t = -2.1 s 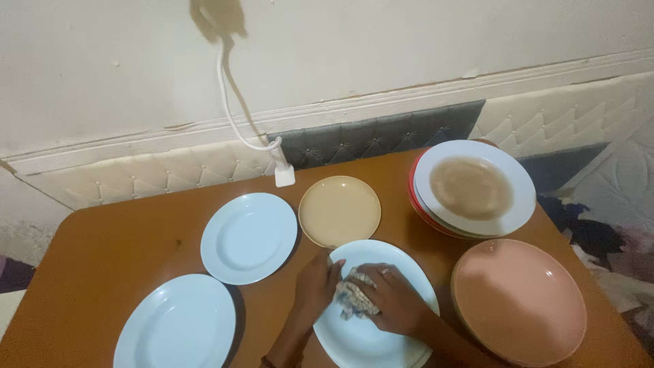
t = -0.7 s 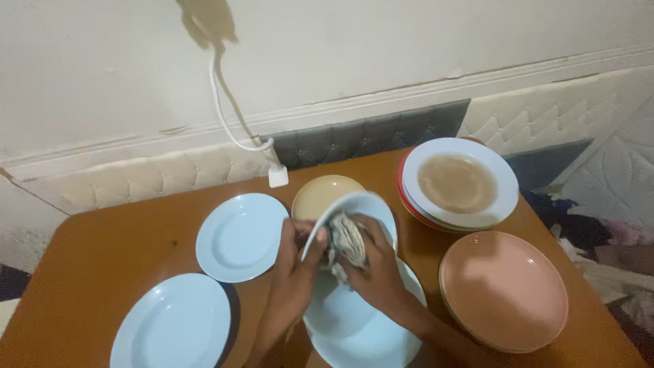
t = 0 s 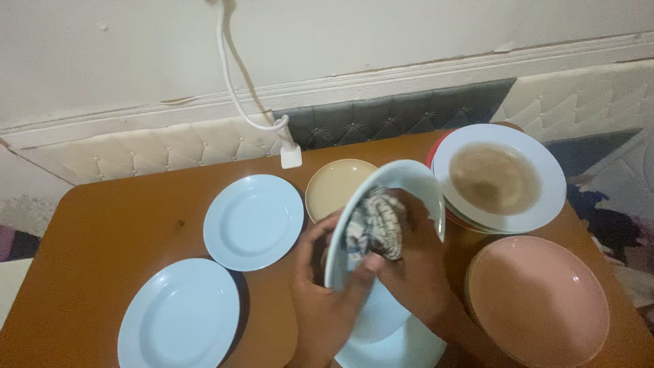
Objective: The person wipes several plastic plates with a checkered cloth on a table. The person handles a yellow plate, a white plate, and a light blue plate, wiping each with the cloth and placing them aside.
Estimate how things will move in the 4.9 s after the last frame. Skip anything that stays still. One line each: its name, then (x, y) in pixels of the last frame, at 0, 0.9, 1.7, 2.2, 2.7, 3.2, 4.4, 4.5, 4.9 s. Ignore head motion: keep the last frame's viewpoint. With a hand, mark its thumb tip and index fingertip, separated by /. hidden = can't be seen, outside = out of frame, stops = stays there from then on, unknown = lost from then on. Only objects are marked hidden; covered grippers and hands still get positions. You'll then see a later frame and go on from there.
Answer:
light blue deep plate: (385, 245) (376, 233) (396, 259) (386, 250) (394, 238) (394, 235) (409, 230) (398, 234) (414, 237)
checkered cloth: (374, 226) (350, 249) (389, 237) (379, 222) (416, 253) (414, 259) (393, 258) (407, 265) (377, 232)
left hand: (376, 257)/(344, 217) (324, 217)/(299, 194) (395, 261)/(396, 216) (383, 247)/(382, 200) (407, 279)/(427, 233) (413, 293)/(435, 252) (387, 285)/(410, 246) (404, 293)/(431, 257) (378, 261)/(385, 217)
right hand: (372, 259)/(379, 209) (439, 198)/(445, 175) (452, 213)/(452, 190) (437, 206)/(438, 184) (452, 207)/(452, 182) (455, 215)/(457, 188) (479, 209)/(484, 185) (459, 215)/(465, 191) (486, 212)/(487, 186)

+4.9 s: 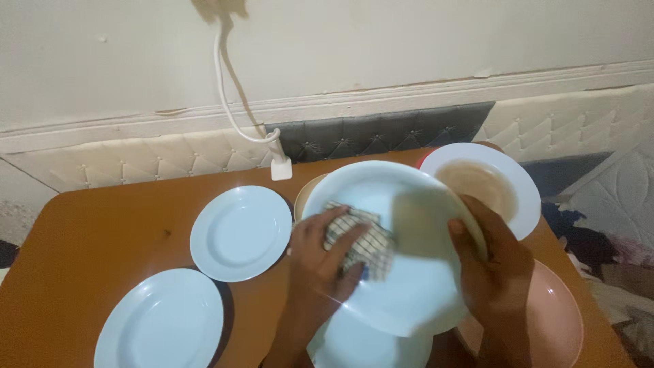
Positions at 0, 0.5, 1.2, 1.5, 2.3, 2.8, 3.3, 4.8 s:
light blue deep plate: (393, 247) (386, 271) (395, 258) (403, 233) (379, 240) (379, 239) (371, 261) (383, 243)
checkered cloth: (359, 242) (359, 244) (345, 235) (358, 249) (392, 270) (347, 249) (339, 243) (364, 260)
left hand: (360, 271)/(367, 228) (355, 270)/(368, 231) (346, 256)/(356, 224) (361, 275)/(383, 246) (389, 298)/(410, 266) (344, 276)/(360, 244) (339, 269)/(352, 236) (361, 285)/(380, 253)
right hand: (457, 224)/(458, 200) (442, 237)/(445, 216) (454, 234)/(461, 212) (473, 217)/(488, 196) (436, 219)/(439, 197) (439, 218)/(446, 197) (426, 230)/(424, 208) (441, 219)/(448, 197)

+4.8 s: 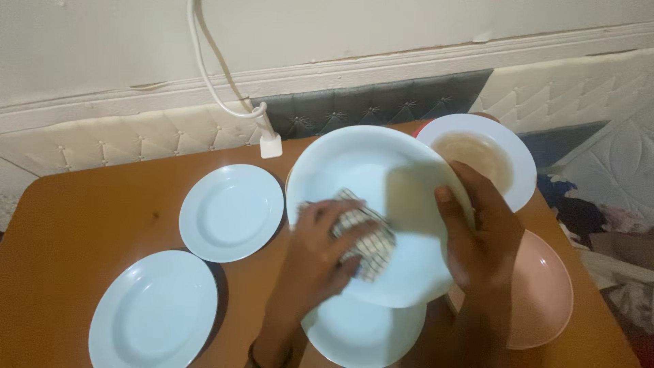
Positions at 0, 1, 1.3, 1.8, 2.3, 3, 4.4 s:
light blue deep plate: (380, 216) (364, 239) (374, 232) (346, 241) (361, 226) (355, 239) (344, 251)
checkered cloth: (361, 234) (385, 256) (342, 219) (366, 234) (379, 253) (376, 246) (369, 238)
left hand: (357, 259)/(377, 226) (383, 278)/(406, 249) (344, 241)/(351, 204) (359, 258)/(375, 219) (373, 277)/(397, 246) (373, 269)/(396, 236) (378, 266)/(340, 194)
right hand: (442, 189)/(449, 166) (415, 205)/(417, 181) (429, 200)/(431, 176) (402, 214)/(394, 196) (419, 204)/(410, 186) (411, 221)/(395, 195) (363, 257)/(376, 199)

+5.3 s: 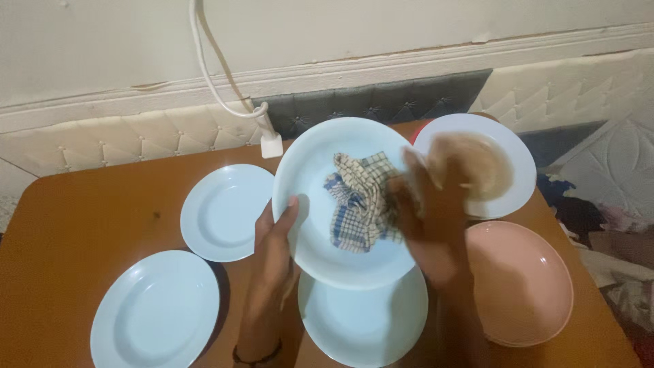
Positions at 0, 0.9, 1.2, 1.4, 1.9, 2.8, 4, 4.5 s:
light blue deep plate: (349, 202) (335, 213) (370, 227) (364, 228) (355, 224) (330, 220) (321, 220) (339, 239)
checkered cloth: (364, 200) (352, 231) (344, 213) (352, 202) (332, 214) (349, 235) (337, 249) (353, 230)
left hand: (294, 201)/(302, 188) (273, 207)/(293, 202) (317, 222)/(333, 212) (304, 220)/(319, 210) (301, 218)/(315, 208) (273, 218)/(289, 209) (260, 218)/(277, 207) (292, 224)/(304, 215)
right hand: (389, 193)/(403, 153) (370, 249)/(338, 210) (361, 228)/(335, 201) (356, 224)/(347, 185) (339, 248)/(323, 211) (356, 263)/(339, 223) (346, 286)/(320, 241) (363, 263)/(342, 217)

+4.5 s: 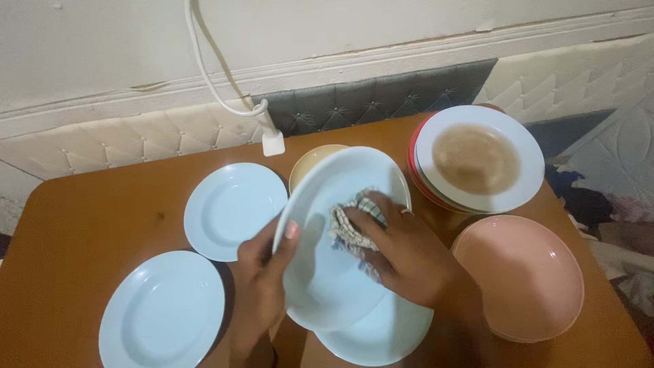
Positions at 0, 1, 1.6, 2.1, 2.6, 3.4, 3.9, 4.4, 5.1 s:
light blue deep plate: (342, 237) (337, 223) (328, 224) (333, 233) (348, 249) (341, 227) (344, 235) (316, 198) (349, 238)
checkered cloth: (357, 227) (329, 283) (336, 271) (353, 234) (355, 217) (360, 226) (337, 215) (306, 264) (444, 287)
left hand: (293, 223)/(306, 213) (277, 213)/(293, 206) (276, 214)/(291, 200) (279, 224)/(294, 207) (297, 238)/(309, 227) (274, 227)/(290, 212) (287, 231)/(301, 212) (231, 204)/(240, 182) (334, 278)/(306, 238)
right hand: (368, 261)/(344, 214) (353, 311)/(316, 274) (358, 301)/(321, 260) (363, 261)/(336, 217) (366, 250)/(344, 203) (365, 257)/(349, 206) (343, 249)/(326, 197) (326, 298)/(292, 258) (433, 317)/(408, 262)

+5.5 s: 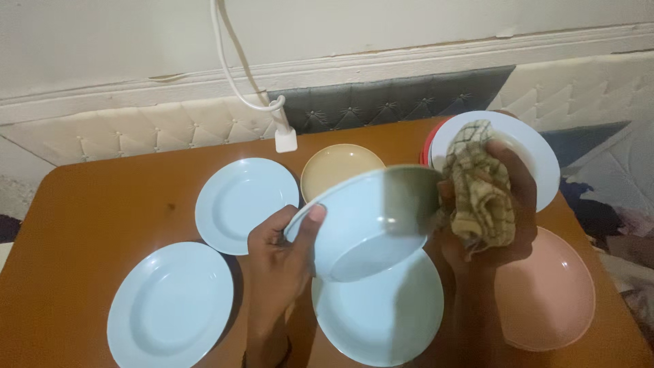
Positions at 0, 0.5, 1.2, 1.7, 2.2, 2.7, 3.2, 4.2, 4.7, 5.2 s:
light blue deep plate: (366, 222) (349, 221) (357, 210) (362, 210) (343, 232) (323, 201) (361, 205) (357, 198) (327, 180) (357, 213)
checkered cloth: (477, 190) (401, 211) (384, 232) (346, 283) (438, 215) (418, 201) (410, 202) (358, 247) (388, 268) (460, 199)
left hand: (319, 210)/(318, 241) (301, 228)/(332, 220) (307, 246)/(328, 251) (304, 276)/(331, 245) (232, 299)/(283, 258) (186, 218)/(273, 177) (279, 216)/(317, 203) (290, 218)/(328, 206) (245, 195)/(277, 174) (261, 185)/(292, 185)
right hand: (441, 188)/(455, 148) (389, 228)/(400, 180) (384, 248)/(380, 197) (367, 304)/(336, 265) (428, 233)/(419, 185) (406, 223)/(409, 191) (401, 224)/(407, 178) (388, 279)/(345, 237) (408, 292)/(371, 258) (448, 229)/(456, 169)

